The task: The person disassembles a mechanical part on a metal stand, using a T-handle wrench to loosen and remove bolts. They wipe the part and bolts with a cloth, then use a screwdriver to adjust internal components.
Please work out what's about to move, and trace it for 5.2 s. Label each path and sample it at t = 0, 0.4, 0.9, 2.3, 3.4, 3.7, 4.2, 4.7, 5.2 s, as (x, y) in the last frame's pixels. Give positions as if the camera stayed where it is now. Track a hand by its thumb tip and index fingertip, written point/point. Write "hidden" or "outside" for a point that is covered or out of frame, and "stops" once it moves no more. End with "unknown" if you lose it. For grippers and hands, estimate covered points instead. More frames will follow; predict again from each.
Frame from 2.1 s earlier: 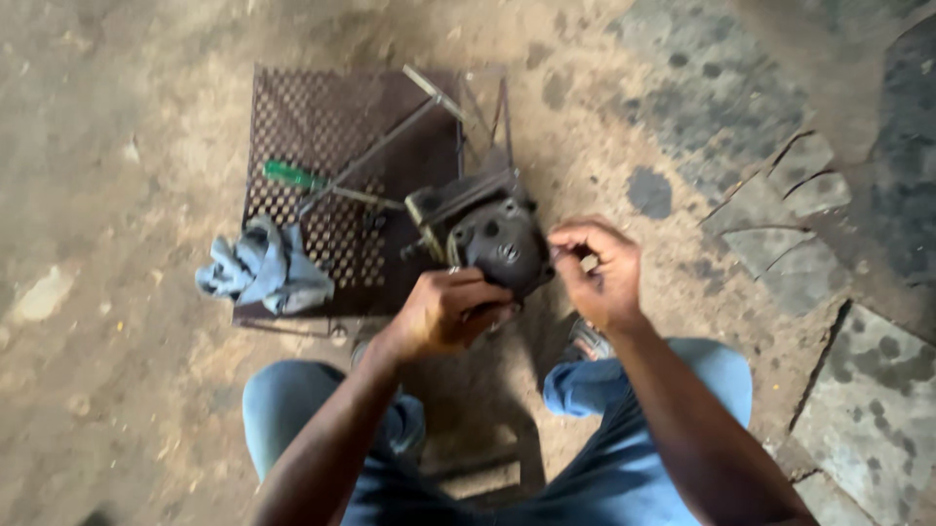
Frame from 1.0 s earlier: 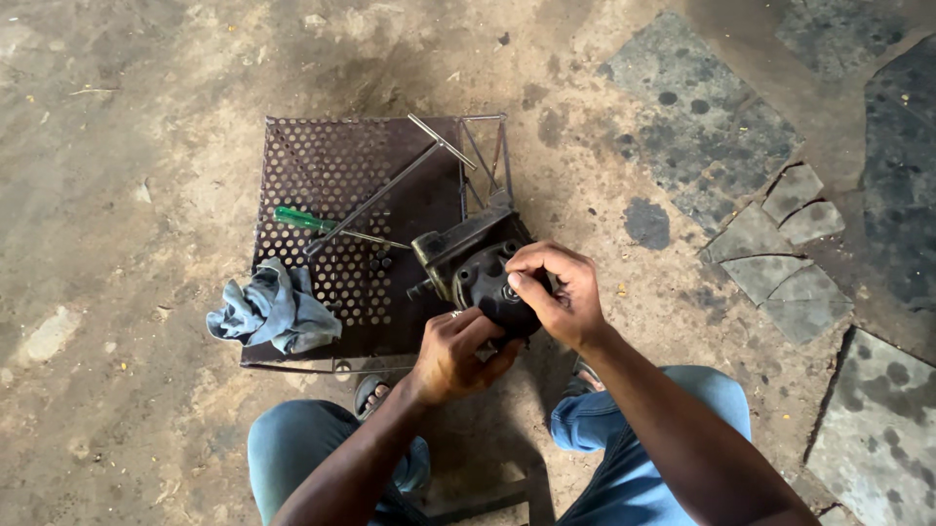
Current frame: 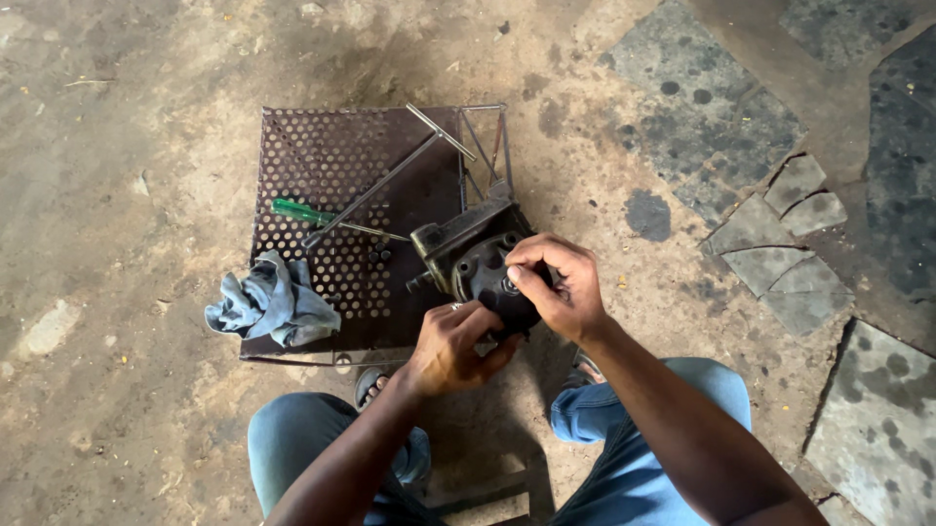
blue cloth rag: (272, 304) (272, 304) (272, 304) (272, 304) (302, 299) (293, 297) (217, 313) (342, 301) (434, 292)
small metal bolt: hidden hidden hidden (473, 289) (545, 255) (546, 252) (533, 248) (510, 250) (481, 326)
left hand: (511, 339)/(502, 325) (509, 342)/(503, 323) (508, 346)/(508, 321) (472, 299)/(475, 282) (273, 250)/(263, 257) (248, 262)/(245, 260) (131, 302)/(123, 272) (361, 293)/(360, 289) (478, 331)/(464, 315)
right hand: (516, 270)/(514, 266) (516, 269)/(513, 265) (515, 268)/(513, 265) (498, 314)/(507, 285) (541, 265)/(547, 247) (543, 261)/(549, 245) (536, 257)/(540, 243) (527, 260)/(520, 241) (496, 302)/(503, 335)

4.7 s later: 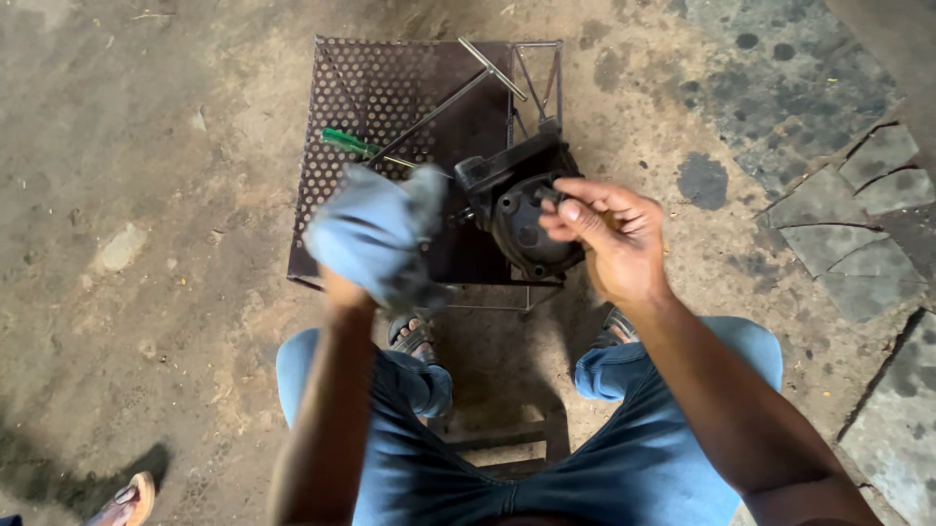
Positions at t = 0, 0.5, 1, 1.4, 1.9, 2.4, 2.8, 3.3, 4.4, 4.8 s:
blue cloth rag: (374, 237) (468, 236) (476, 252) (475, 263) (490, 247) (495, 262) (474, 244) (484, 252) (597, 255) (593, 258)
small metal bolt: (553, 197) (513, 265) (513, 255) (521, 248) (527, 250) (530, 245) (533, 240) (491, 254) (381, 181) (412, 193)
left hand: (395, 232)/(394, 228) (511, 279)/(497, 262) (501, 290)/(498, 279) (460, 249)/(484, 256) (509, 271)/(507, 251) (498, 259)/(503, 255) (481, 284)/(506, 270) (486, 273)/(496, 271) (387, 193)/(377, 185) (414, 202)/(408, 190)
right hand: (571, 209)/(565, 188) (532, 251)/(537, 286) (519, 271)/(522, 275) (524, 265)/(529, 250) (539, 252)/(531, 262) (527, 267)/(529, 254) (552, 255)/(553, 234) (509, 307)/(511, 228) (638, 197)/(628, 206) (631, 198)/(624, 208)

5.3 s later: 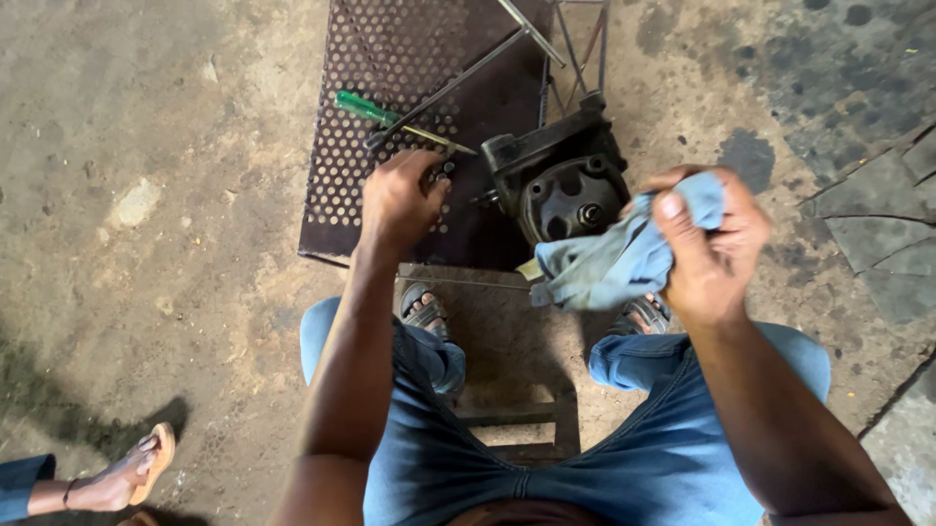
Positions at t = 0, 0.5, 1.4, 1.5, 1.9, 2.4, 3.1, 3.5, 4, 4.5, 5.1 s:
blue cloth rag: (626, 256) (490, 280) (267, 145) (320, 148) (328, 203) stops
green-handled screwdriver: (395, 120) (395, 120) (395, 120) (395, 120) (395, 120) (395, 120) (395, 120) (395, 120) (395, 120) (395, 120) (358, 104)
left hand: (449, 183)/(443, 165) (461, 309)/(494, 284) (306, 150)/(267, 138) (355, 170)/(310, 149) (442, 268)/(414, 242) (580, 327)/(581, 293) (578, 316)/(599, 289) (564, 304)/(594, 279) (556, 297)/(597, 276) (393, 146)/(424, 112) (304, 93)/(324, 83)
right hand: (660, 204)/(655, 203) (500, 320)/(506, 298) (581, 218)/(586, 186) (581, 217)/(588, 185) (623, 194)/(624, 160) (650, 173)/(646, 149) (636, 186)/(627, 164) (631, 201)/(623, 175) (590, 237)/(594, 192) (601, 237)/(602, 196) (608, 231)/(608, 195)

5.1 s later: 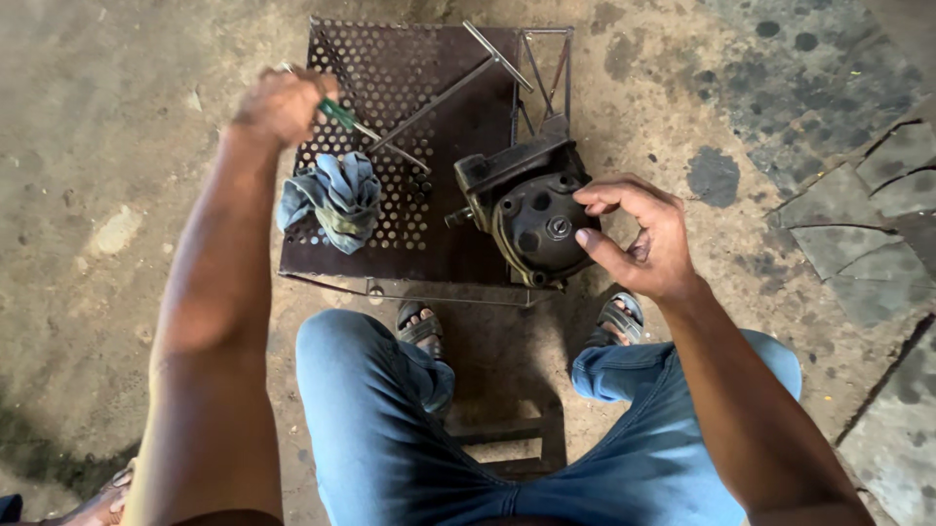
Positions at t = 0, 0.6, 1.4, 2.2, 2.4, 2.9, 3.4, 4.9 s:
green-handled screwdriver: (354, 124) (305, 18) (598, 157) (592, 191) (601, 190) (592, 185) (599, 194) (589, 228)
left hand: (302, 115)/(321, 107) (273, 23)/outside (585, 197)/(577, 127) (581, 233)/(567, 228) (582, 236)/(584, 223) (571, 235)/(578, 223) (553, 265)/(573, 226) (555, 242)/(555, 209)
right hand: (587, 234)/(585, 201) (595, 216)/(595, 186) (595, 178)/(604, 92) (599, 216)/(599, 99) (603, 214)/(602, 121) (590, 207)/(599, 123) (614, 236)/(635, 179) (615, 183)/(647, 128)

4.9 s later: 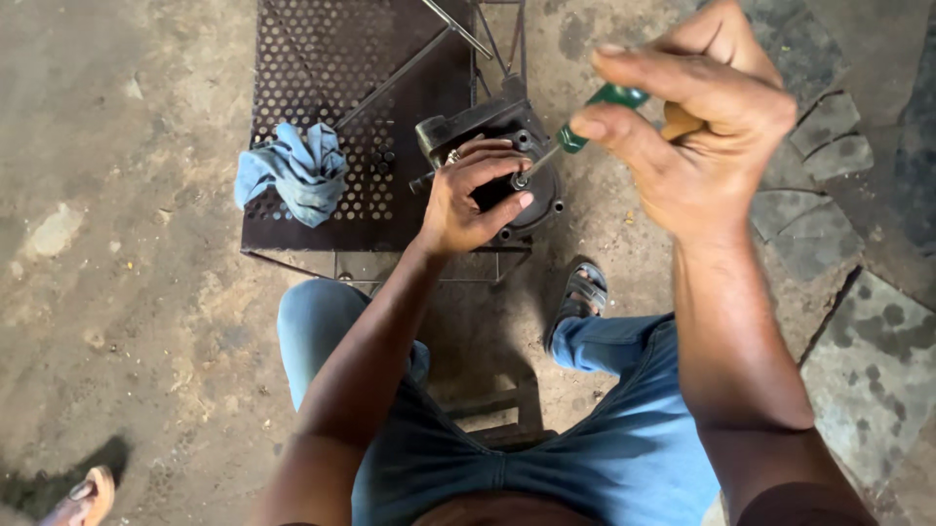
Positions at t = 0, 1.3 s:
right hand: (587, 118)/(615, 59) (574, 156)/(591, 108)

